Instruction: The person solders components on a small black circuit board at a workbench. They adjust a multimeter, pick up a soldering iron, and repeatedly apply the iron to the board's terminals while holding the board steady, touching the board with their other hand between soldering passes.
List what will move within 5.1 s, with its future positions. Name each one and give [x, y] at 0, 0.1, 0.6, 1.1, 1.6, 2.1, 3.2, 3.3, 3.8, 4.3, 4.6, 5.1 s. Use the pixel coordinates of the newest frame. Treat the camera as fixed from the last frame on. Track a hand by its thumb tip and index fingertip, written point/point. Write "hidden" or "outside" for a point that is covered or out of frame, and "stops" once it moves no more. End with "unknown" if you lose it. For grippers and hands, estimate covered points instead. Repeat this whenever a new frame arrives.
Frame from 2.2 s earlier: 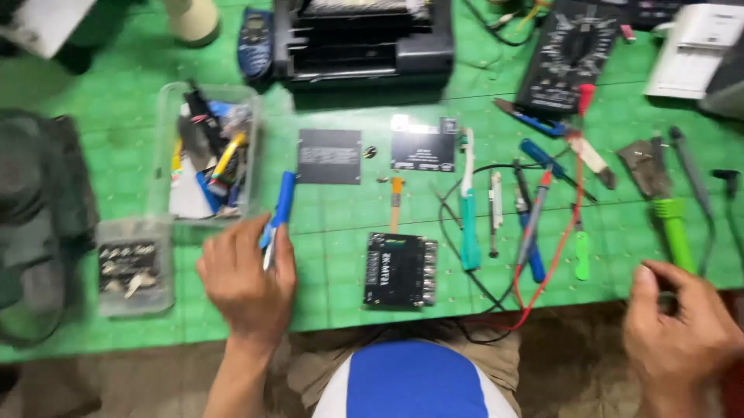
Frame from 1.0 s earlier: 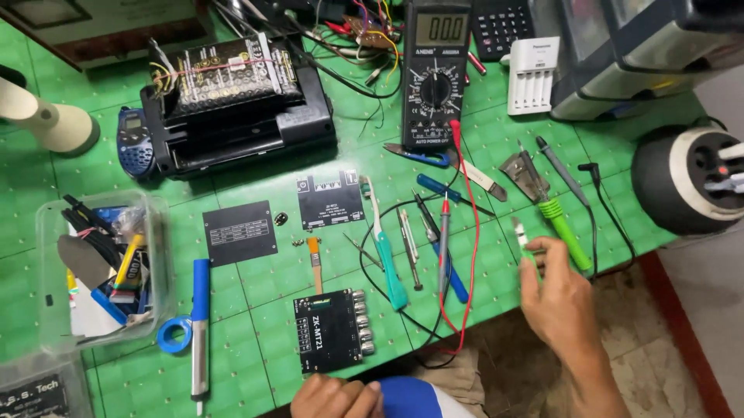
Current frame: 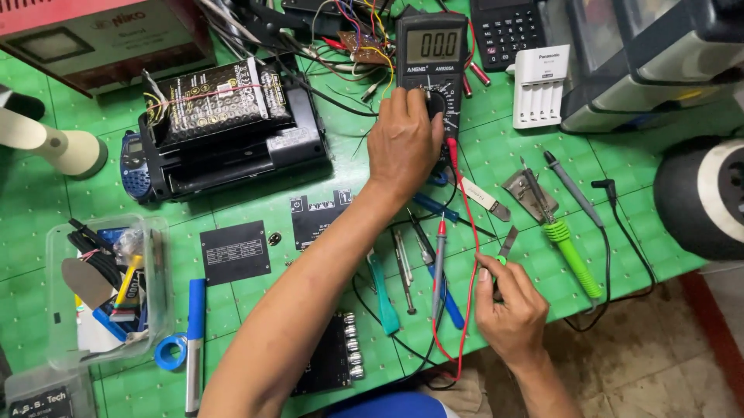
green-handled soldering iron: [557, 232] [557, 232] [557, 232] [557, 232] [557, 238] [537, 320] [513, 331] stops
small green-handled knife: [503, 254] [503, 254] [505, 255] [518, 265] [544, 295] [572, 328] [556, 221] [545, 238] [550, 221] [540, 249] [539, 251] [555, 236]
left hand: [439, 115]/[419, 110] [438, 115]/[419, 110] [434, 116]/[423, 110] [449, 115]/[418, 115] [536, 330]/[528, 341] [558, 338]/[553, 347] [530, 346]/[527, 353] [527, 348]/[532, 349] [528, 355]/[537, 356] [534, 351]/[530, 356] [533, 349]/[521, 354] [541, 351]/[497, 360]
right hand: [487, 270]/[479, 256] [487, 272]/[479, 256] [487, 270]/[480, 255] [489, 282]/[491, 265] [556, 258]/[574, 250] [560, 345]/[554, 332] [561, 219]/[556, 214] [549, 236]/[543, 229] [551, 219]/[554, 220] [540, 245]/[543, 246] [538, 250]/[544, 249] [555, 233]/[560, 239]

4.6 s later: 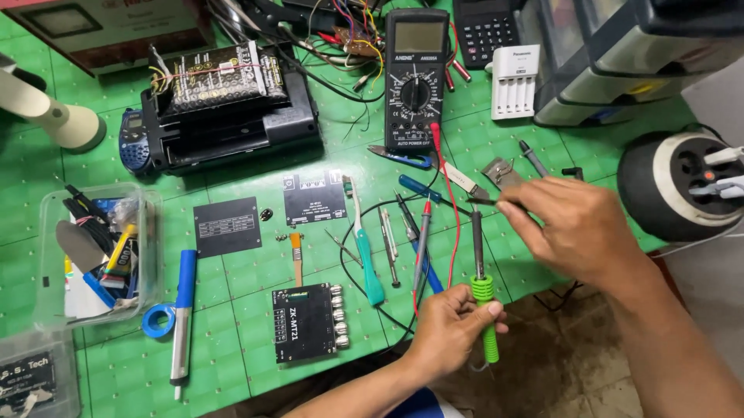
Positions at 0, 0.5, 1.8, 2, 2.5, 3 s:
small green-handled knife: [502, 203] [515, 188] [509, 208] [519, 194] [532, 169] [513, 232]
left hand: [501, 305]/[491, 312] [509, 309]/[469, 319] [509, 311]/[481, 322] [510, 316]/[475, 326] [503, 309]/[471, 320] [501, 308]/[468, 319]
right hand: [501, 205]/[507, 203] [516, 188]/[520, 193] [506, 210]/[506, 208] [519, 192]/[520, 193] [535, 169]/[535, 166] [533, 217]/[546, 204]

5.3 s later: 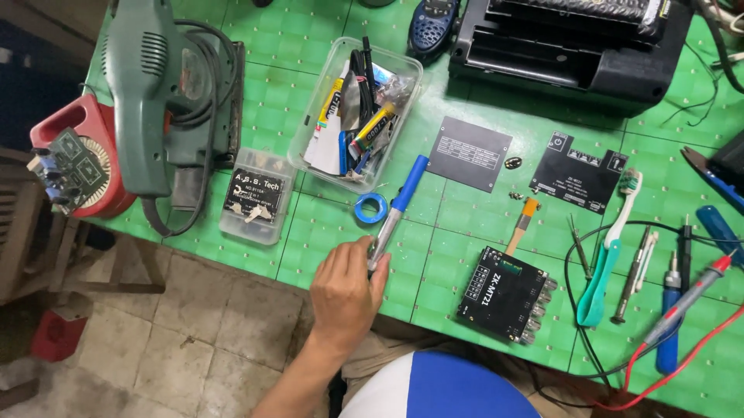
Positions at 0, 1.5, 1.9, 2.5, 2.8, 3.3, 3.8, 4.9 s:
green-handled soldering iron: hidden hidden outside [691, 412] [647, 398] [609, 373] [604, 352] [601, 350]
blue and silver desoldering pump: [394, 216] [425, 152] stops
blue spool of solder wire: [371, 209] [371, 209] [389, 238] [408, 246] [395, 236] stops
left hand: [390, 253]/[371, 243] [392, 227]/[345, 202] [402, 248]/[392, 227] [400, 242]/[406, 233] [454, 261]/[460, 253] [463, 265]/[462, 267] [478, 260]/[473, 264] [477, 257]/[473, 260]

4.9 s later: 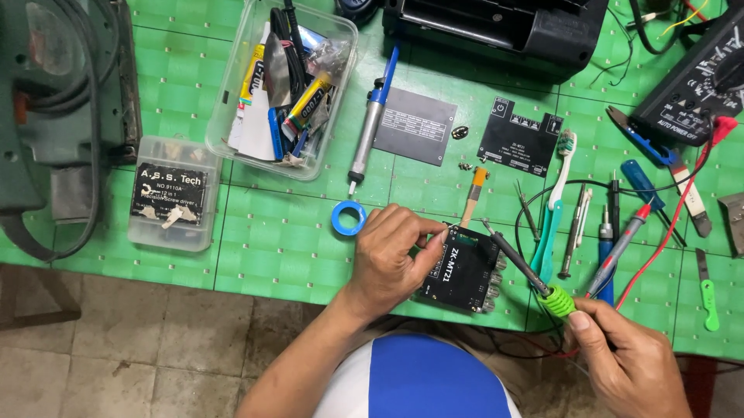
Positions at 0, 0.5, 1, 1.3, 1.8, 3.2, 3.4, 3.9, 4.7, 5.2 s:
green-handled soldering iron: [556, 302] [556, 302] [554, 302] [554, 302] [570, 310] [556, 292] [556, 292] [555, 293] [567, 305] outside
left hand: [440, 230]/[437, 234] [441, 230]/[438, 234] [442, 229]/[439, 233] [443, 230]/[440, 231] [431, 230]/[429, 228] [452, 219]/[450, 217] [451, 219]/[451, 218] [453, 220]/[452, 220] [424, 214]/[427, 215] [423, 212]/[422, 213]
right hand: [578, 320]/[570, 317] [578, 319]/[568, 323] [577, 319]/[565, 321] [577, 318]/[564, 322] [588, 327]/[571, 324] [575, 306]/[557, 329] [575, 306]/[560, 333] [574, 308]/[559, 332] [579, 328]/[578, 313] outside

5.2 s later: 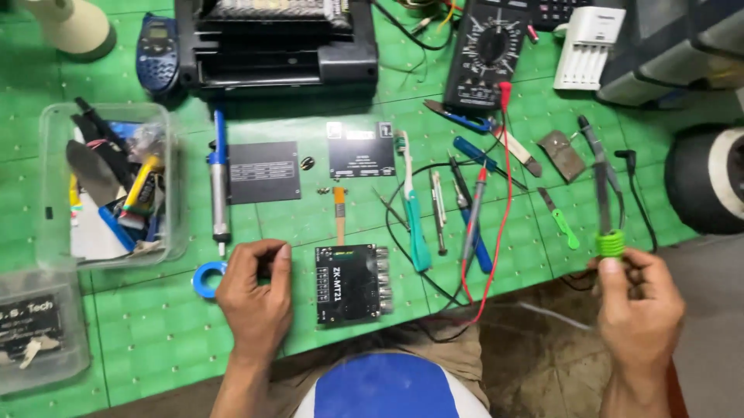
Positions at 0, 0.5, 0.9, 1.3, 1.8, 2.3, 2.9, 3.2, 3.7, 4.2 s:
green-handled soldering iron: [609, 243] [598, 227] [595, 239] [595, 248] [579, 256] [492, 290] [456, 290] stops
left hand: [282, 247]/[282, 249] [286, 247]/[285, 249] [286, 248]/[285, 250] [288, 248]/[286, 249] [287, 249]/[284, 249] [294, 260]/[294, 260] [306, 272]/[303, 270] [305, 271]/[302, 270] [305, 269]/[303, 269] [299, 264]/[297, 263]
right hand: [611, 260]/[617, 251] [605, 244]/[618, 241] [604, 254]/[591, 254] [606, 263]/[589, 265] [591, 273]/[581, 267] [511, 302]/[495, 295] [473, 305]/[469, 290] stops

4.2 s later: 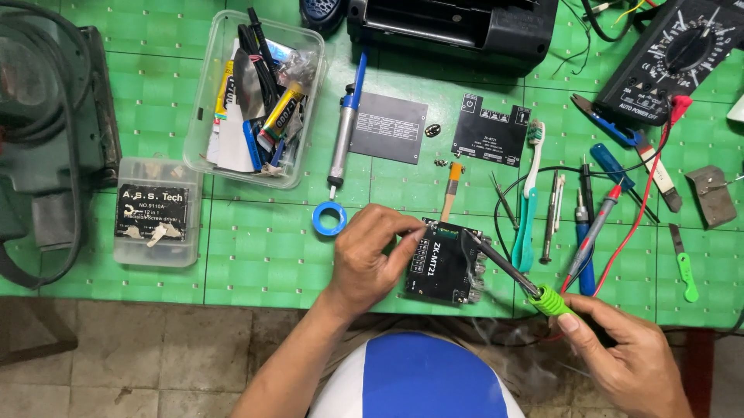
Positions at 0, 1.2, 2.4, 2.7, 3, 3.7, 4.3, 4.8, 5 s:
green-handled soldering iron: [548, 301] outside [667, 284] [674, 267] [669, 267] [678, 275] [682, 283] stops
small green-handled knife: [682, 261] [682, 261] [682, 261] [682, 261] [682, 261] [680, 263] outside outside outside
left hand: [421, 229]/[419, 228] [384, 211]/[390, 203] [695, 308]/[665, 322] [700, 286]/[684, 303] [695, 284]/[689, 296] [701, 292]/[689, 307] [699, 301]/[675, 314] stops
right hand: [566, 322]/[564, 301] outside [673, 315]/[673, 300] [705, 310]/[690, 297] [739, 241]/outside [688, 276]/[701, 279] outside outside outside

